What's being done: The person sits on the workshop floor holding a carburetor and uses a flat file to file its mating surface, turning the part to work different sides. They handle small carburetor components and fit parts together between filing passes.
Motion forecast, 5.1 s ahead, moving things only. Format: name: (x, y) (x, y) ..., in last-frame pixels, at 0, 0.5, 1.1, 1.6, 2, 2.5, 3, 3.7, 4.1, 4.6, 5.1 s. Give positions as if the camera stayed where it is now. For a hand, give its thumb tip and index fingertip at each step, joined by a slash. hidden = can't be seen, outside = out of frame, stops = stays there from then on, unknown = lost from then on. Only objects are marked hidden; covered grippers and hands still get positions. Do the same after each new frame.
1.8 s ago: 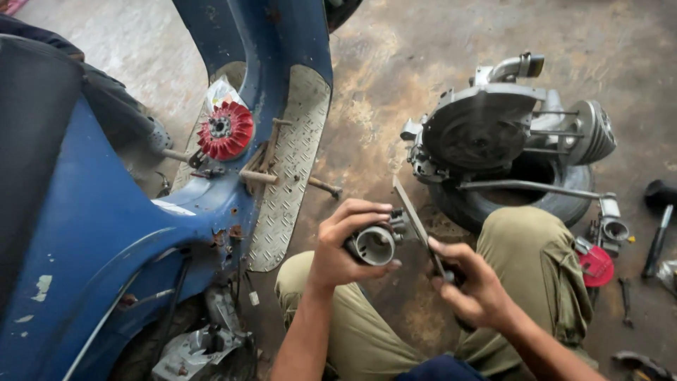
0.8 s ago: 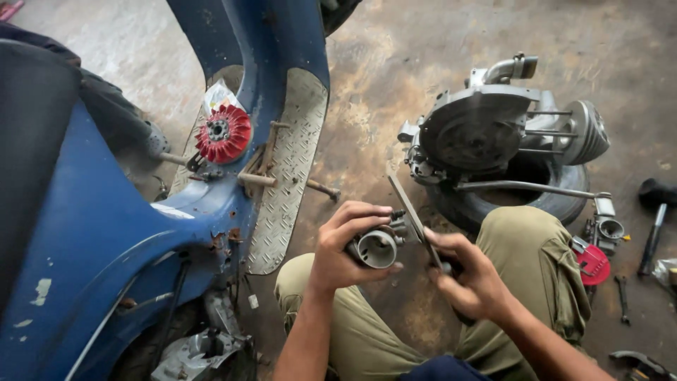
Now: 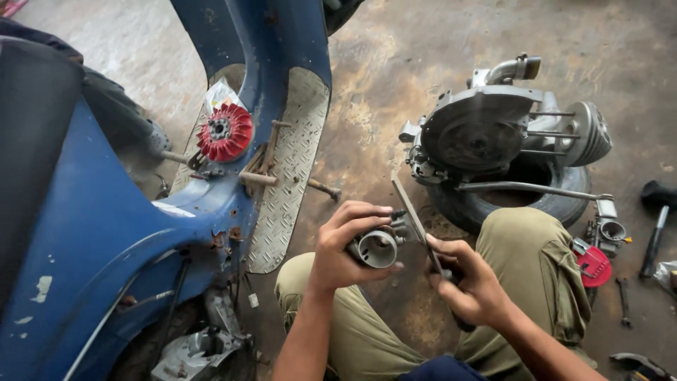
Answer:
flat metal file with black and yellow handle: (427, 243) (423, 227) (429, 243) (421, 224) (424, 229) (426, 240) (432, 251) (428, 241) (425, 239) (439, 253) (434, 239)
right hand: (438, 286)/(429, 245) (433, 267)/(428, 227) (439, 285)/(432, 245) (431, 264)/(423, 225) (434, 271)/(428, 231) (436, 281)/(428, 240) (440, 294)/(434, 252) (437, 280)/(429, 240) (437, 280)/(427, 241) (450, 298)/(444, 258) (446, 276)/(436, 241)

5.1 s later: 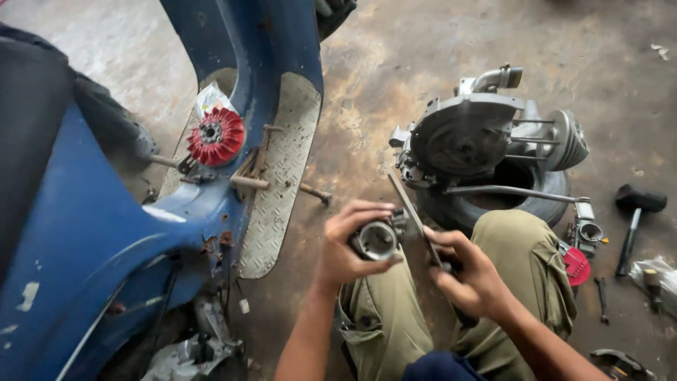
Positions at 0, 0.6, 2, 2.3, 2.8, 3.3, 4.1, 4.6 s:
silver carburetor body: (379, 236) (366, 230) (375, 236) (374, 234) (375, 237) (375, 243) (387, 251) (389, 241)
flat metal file with black and yellow handle: (426, 240) (418, 240) (412, 228) (415, 236) (411, 223) (443, 212) (435, 222) (430, 213)
left hand: (400, 259)/(391, 213) (386, 253)/(375, 210) (395, 256)/(380, 217) (395, 252)/(380, 215) (392, 258)/(383, 217) (361, 264)/(374, 221) (376, 276)/(388, 227) (387, 270)/(388, 219)
right hand: (437, 277)/(429, 242) (430, 274)/(420, 241) (412, 255)/(404, 221) (416, 270)/(413, 237) (423, 257)/(409, 221) (438, 248)/(448, 206) (430, 268)/(421, 227) (415, 256)/(412, 222)

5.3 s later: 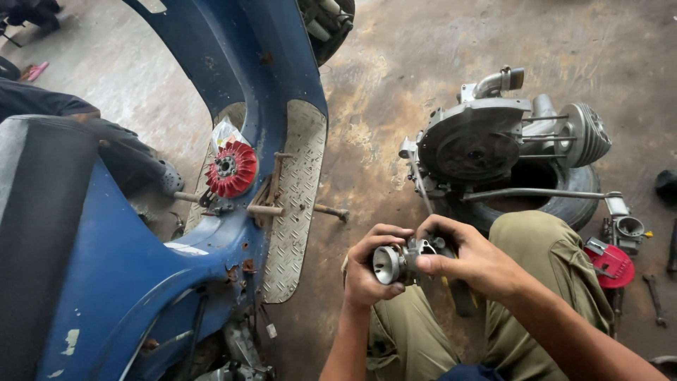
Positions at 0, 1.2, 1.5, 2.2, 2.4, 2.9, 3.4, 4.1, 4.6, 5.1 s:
silver carburetor body: (402, 262) (402, 262) (401, 260) (402, 253) (401, 248) (410, 254) (417, 261) (414, 263) (422, 274) (419, 274)
flat metal file with black and yellow handle: (436, 224) (442, 229) (443, 229) (472, 201) (469, 204) (463, 212) (438, 229) (456, 221) (458, 213) (453, 221)
left hand: (410, 293)/(403, 243) (398, 292)/(404, 239) (391, 289)/(401, 236) (407, 267)/(394, 234) (425, 272)/(390, 237) (445, 269)/(399, 243) (448, 279)/(404, 248) (443, 278)/(402, 246) (403, 271)/(403, 247) (385, 268)/(418, 249)
right hand: (419, 263)/(419, 250) (433, 258)/(422, 249) (439, 246)/(421, 245) (427, 255)/(424, 227) (453, 255)/(461, 215) (454, 250)/(446, 213) (445, 261)/(424, 223) (438, 259)/(448, 233) (441, 273)/(449, 240) (431, 276)/(441, 242)

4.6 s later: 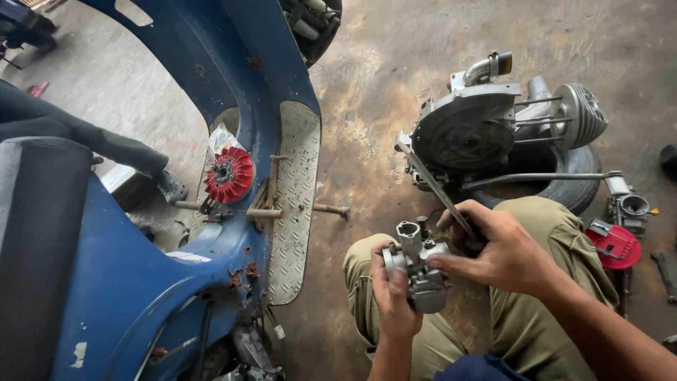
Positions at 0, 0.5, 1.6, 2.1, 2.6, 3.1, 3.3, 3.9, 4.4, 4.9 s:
silver carburetor body: (417, 269) (414, 269) (413, 264) (414, 265) (415, 267) (416, 267) (416, 268) (415, 268) (409, 258) (408, 256)
flat metal file with black and yellow handle: (449, 205) (443, 213) (439, 212) (439, 212) (439, 214) (440, 214) (440, 215) (439, 216) (448, 205) (441, 204)
left hand: (397, 267)/(397, 242) (382, 264)/(414, 243) (384, 257)/(407, 240) (383, 258)/(411, 239) (386, 258)/(410, 238) (386, 261)/(412, 240) (386, 261)/(412, 243) (387, 262)/(407, 238) (437, 269)/(396, 246) (449, 267)/(394, 249)
right hand: (435, 267)/(441, 233) (425, 270)/(433, 236) (422, 265)/(431, 232) (423, 266)/(431, 233) (425, 269)/(432, 234) (426, 270)/(434, 236) (425, 272)/(433, 233) (426, 271)/(433, 236) (430, 254)/(429, 224) (426, 245)/(422, 223)

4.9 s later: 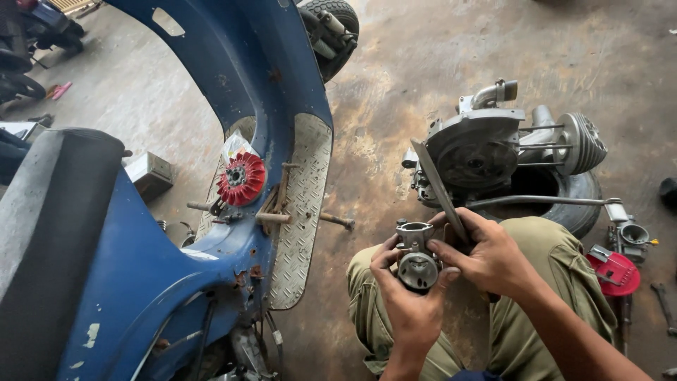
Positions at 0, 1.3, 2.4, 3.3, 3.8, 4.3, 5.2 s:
flat metal file with black and yellow handle: (451, 212) (450, 213) (455, 213) (457, 213) (455, 214) (471, 226) (473, 258)
left hand: (457, 272)/(404, 252) (458, 272)/(406, 252) (457, 277)/(406, 255) (458, 277)/(407, 253) (460, 283)/(407, 250) (450, 287)/(405, 251) (441, 286)/(406, 255)
right hand: (434, 250)/(431, 230) (435, 249)/(434, 229) (440, 239)/(437, 231) (442, 243)/(443, 232) (443, 236)/(439, 223) (483, 260)/(473, 215) (496, 285)/(468, 253)

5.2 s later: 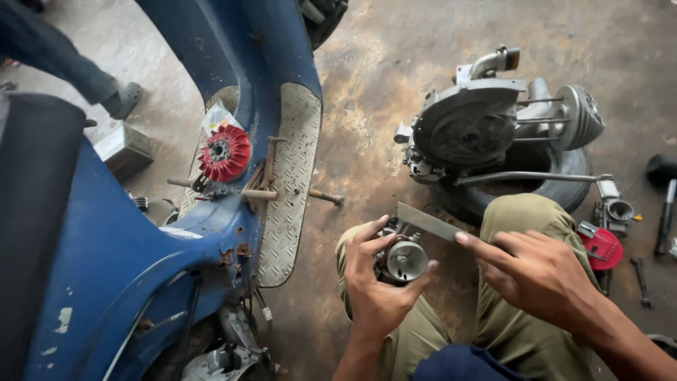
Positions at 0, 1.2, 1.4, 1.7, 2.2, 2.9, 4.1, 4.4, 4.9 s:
flat metal file with black and yellow handle: (465, 238) (467, 240) (473, 247) (458, 236) (475, 189) (470, 195) (469, 211) (471, 228) (444, 234)
left hand: (434, 268)/(397, 237) (440, 274)/(405, 241) (439, 273)/(405, 242) (433, 269)/(398, 239) (443, 276)/(404, 242) (433, 280)/(399, 240) (426, 276)/(396, 238) (425, 274)/(395, 239) (419, 269)/(390, 236)
right hand: (488, 265)/(461, 234) (485, 269)/(465, 236) (490, 274)/(468, 241) (474, 262)/(454, 230) (472, 217)/(476, 179) (473, 218)/(469, 171) (474, 238)/(458, 190) (471, 254)/(464, 211) (462, 259)/(436, 226)

